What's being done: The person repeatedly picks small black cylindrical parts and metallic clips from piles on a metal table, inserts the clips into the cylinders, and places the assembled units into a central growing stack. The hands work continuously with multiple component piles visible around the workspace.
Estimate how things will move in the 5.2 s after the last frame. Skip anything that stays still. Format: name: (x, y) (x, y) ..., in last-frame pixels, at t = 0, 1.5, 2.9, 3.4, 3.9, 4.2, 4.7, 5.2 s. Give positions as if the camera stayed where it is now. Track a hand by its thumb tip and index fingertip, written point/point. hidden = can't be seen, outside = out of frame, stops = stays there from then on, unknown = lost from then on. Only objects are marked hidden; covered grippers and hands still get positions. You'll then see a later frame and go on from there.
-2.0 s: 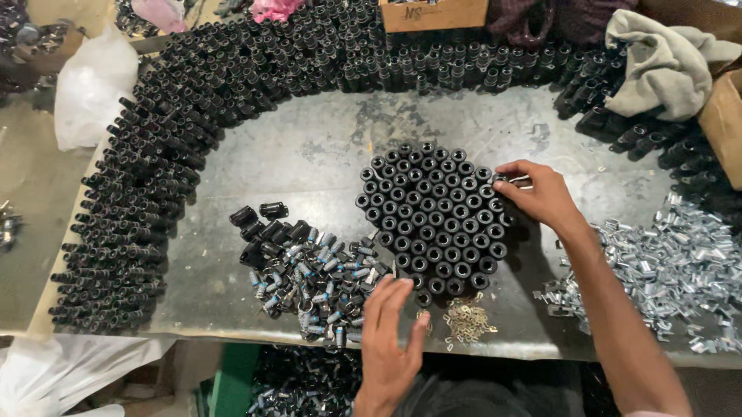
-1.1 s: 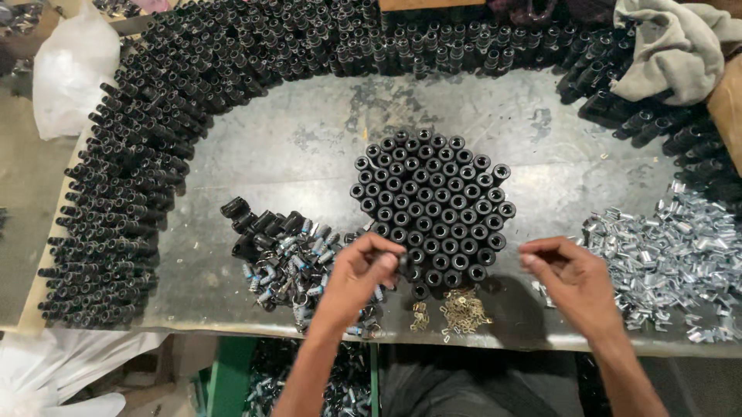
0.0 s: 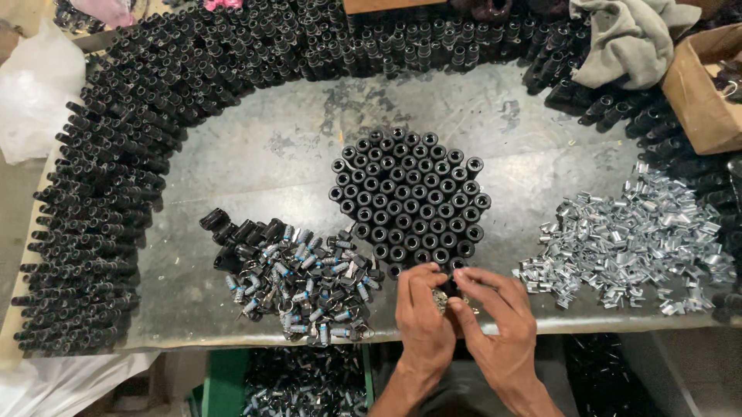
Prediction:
black cylindrical cap: (449, 281) (486, 185) stops
black cylindrical cap: (213, 219) (226, 202) (449, 290) (461, 321) (489, 223) stops
black cylindrical cap: hidden (299, 200) (299, 200) (299, 200) (299, 200) (300, 189) (360, 256) (421, 301)
silver metal clip: hidden hidden (468, 290) (464, 307) hidden hidden hidden hidden
silver metal clip: hidden hidden hidden hidden hidden hidden (534, 227) (507, 245)
left hand: (449, 293)/(438, 276) (238, 206)/(221, 194) (447, 298)/(437, 278) (468, 323)/(453, 305) (433, 318)/(420, 294) (301, 190)/(286, 169) (355, 261)/(364, 237) (427, 306)/(415, 283)
right hand: (458, 300)/(460, 276) (549, 228)/(548, 212) (477, 295)/(473, 279) (465, 333)/(467, 308) (499, 231)/(503, 213) (538, 229)/(539, 218) (536, 230)/(535, 220) (514, 248)/(505, 237)

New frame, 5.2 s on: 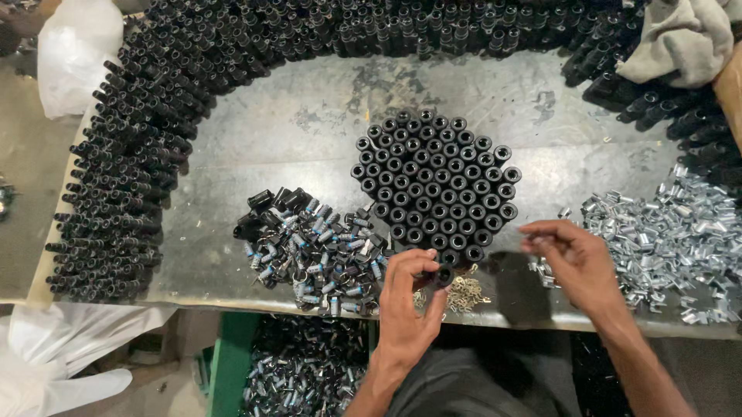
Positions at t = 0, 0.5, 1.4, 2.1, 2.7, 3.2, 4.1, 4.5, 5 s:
black cylindrical cap: (443, 276) (456, 285) (342, 190) (353, 184) stops
black cylindrical cap: hidden hidden (296, 198) (303, 188) (425, 282) (368, 234) (364, 202) (370, 199) (370, 199)
black cylindrical cap: hidden hidden hidden hidden (258, 198) (258, 198) (258, 198) (319, 221) (410, 254)
silver metal clip: (527, 237) (463, 276) hidden hidden hidden hidden hidden hidden hidden
silver metal clip: hidden hidden hidden (577, 213) (434, 277) hidden hidden hidden hidden
left hand: (442, 288)/(432, 264) (452, 297)/(454, 271) (349, 197)/(334, 183) (311, 202)/(308, 180) (425, 285)/(421, 269) (375, 245)/(361, 232) (365, 212)/(352, 190) (280, 189)/(271, 176) (406, 270)/(400, 246)
right hand: (534, 241)/(527, 229) (471, 288)/(471, 273) (550, 221)/(559, 203) (573, 222)/(575, 210) (442, 282)/(438, 269) (448, 311)/(446, 273) (557, 244)/(565, 228) (555, 246)/(559, 232) (564, 241)/(554, 230)

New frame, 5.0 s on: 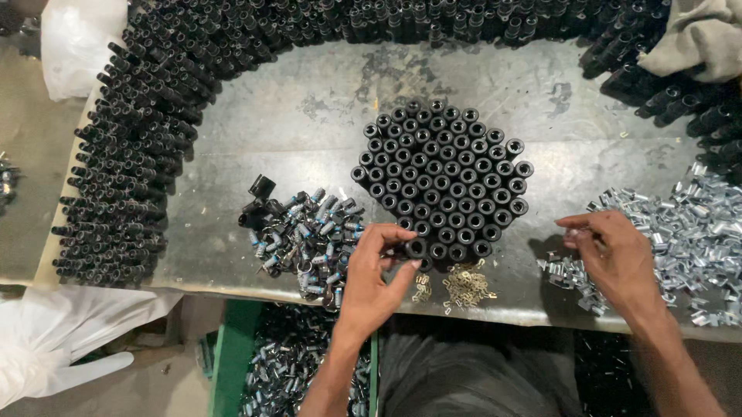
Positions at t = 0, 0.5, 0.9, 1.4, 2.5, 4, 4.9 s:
black cylindrical cap: (416, 247) (452, 266) (388, 225) (352, 159) stops
black cylindrical cap: (262, 186) (262, 186) (262, 186) hidden (441, 282) hidden hidden
silver metal clip: (567, 229) (458, 260) hidden hidden hidden hidden hidden
silver metal clip: hidden hidden hidden (568, 240) (449, 273) hidden hidden
silver metal clip: hidden hidden hidden hidden hidden (563, 243) (453, 282)
left hand: (412, 263)/(406, 239) (443, 280)/(445, 253) (389, 240)/(378, 216) (277, 171)/(264, 156) (427, 295)/(441, 266) (283, 210)/(295, 194) (433, 302)/(433, 271)
right hand: (573, 237)/(563, 226) (465, 273)/(465, 259) (498, 282)/(507, 253) (568, 246)/(568, 233) (455, 292)/(449, 277) (570, 250)/(563, 236) (464, 289)/(462, 277)

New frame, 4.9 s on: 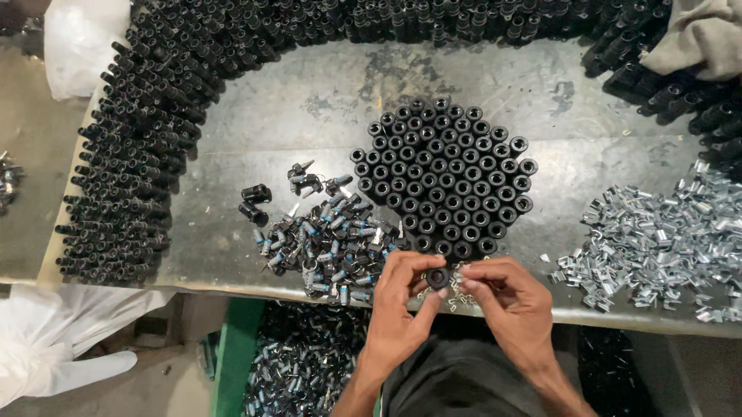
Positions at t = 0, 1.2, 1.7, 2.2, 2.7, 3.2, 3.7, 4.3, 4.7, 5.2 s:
black cylindrical cap: (437, 278) (512, 244) (504, 246) stops
black cylindrical cap: (256, 193) (256, 193) (256, 193) (255, 191) (372, 246) (447, 268) (450, 275) (527, 228) (515, 231) (515, 231)
silver metal clip: hidden hidden hidden (571, 242) (545, 240) (453, 262) (455, 265) hidden hidden hidden
left hand: (440, 296)/(440, 264) (457, 305)/(445, 284) (291, 183)/(300, 171) (264, 195)/(257, 179) (386, 251)/(370, 230) (442, 287)/(447, 250) (454, 273)/(442, 262) (321, 226)/(306, 209) (254, 202)/(228, 188) (481, 363)/(493, 360)
right hand: (470, 282)/(468, 271) (519, 254)/(538, 228) (565, 261)/(570, 252) (569, 249)/(576, 247) (545, 247)/(545, 229) (464, 273)/(459, 257) (463, 277)/(465, 260) (527, 246)/(541, 220) (559, 266)/(560, 257) (562, 256)/(560, 244)

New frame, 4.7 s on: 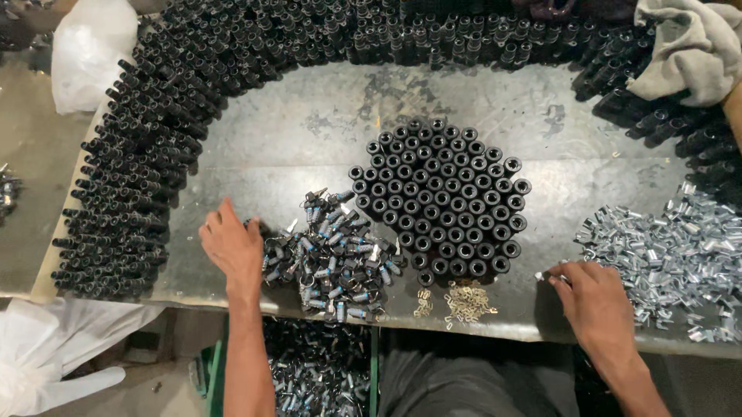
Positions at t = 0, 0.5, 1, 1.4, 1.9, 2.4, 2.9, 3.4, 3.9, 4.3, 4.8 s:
black cylindrical cap: (253, 233) (253, 233) (248, 223) (427, 278) (455, 282) (464, 293) (471, 294) (471, 294) (450, 285) (448, 294) (465, 292)
silver metal clip: hidden hidden hidden (472, 283) (459, 284) (479, 291) (476, 288) (480, 296) (485, 242) hidden hidden
left hand: (256, 219)/(230, 205) (481, 382)/(492, 380) (258, 222)/(242, 210) (428, 296)/(422, 261) (444, 299)/(452, 268) (445, 309)/(462, 272) (454, 302)/(465, 275) (454, 305)/(465, 278) (445, 302)/(446, 269) (445, 309)/(445, 277) (463, 307)/(456, 279)
right hand: (555, 285)/(556, 275) (558, 274)/(556, 262) (568, 272)/(564, 259) (484, 294)/(478, 280) (471, 298)/(465, 282) (490, 300)/(486, 284) (487, 299)/(484, 281) (487, 299)/(483, 283) (496, 248)/(491, 238) (564, 68)/(556, 46) (538, 268)/(539, 260)

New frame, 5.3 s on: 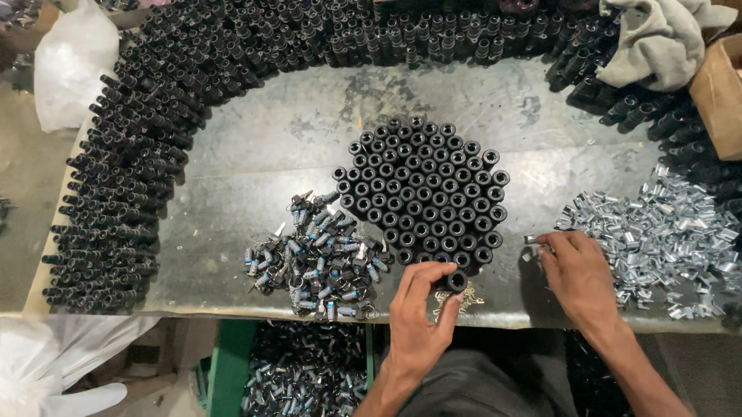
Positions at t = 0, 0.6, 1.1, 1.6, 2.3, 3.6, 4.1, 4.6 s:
black cylindrical cap: (457, 280) (462, 283) (524, 266) (504, 233) stops
silver metal clip: (531, 240) (469, 278) hidden hidden hidden hidden hidden hidden
small blue and black resistor insert: hidden hidden hidden hidden hidden hidden (404, 300) (441, 344)
small brass clip: hidden hidden hidden hidden hidden hidden (442, 305) (448, 340)
left hand: (456, 294)/(450, 266) (458, 295)/(461, 268) (486, 325)/(472, 288) (472, 371)/(468, 368) (350, 273)/(344, 253) (343, 243)/(345, 234) (400, 306)/(395, 306) (430, 351)/(428, 339)
right hand: (543, 252)/(543, 239) (482, 291)/(477, 275) (518, 281)/(533, 254) (497, 371)/(501, 357) (542, 289)/(544, 263) (426, 317)/(432, 288) (452, 323)/(451, 310) (458, 353)/(459, 334)

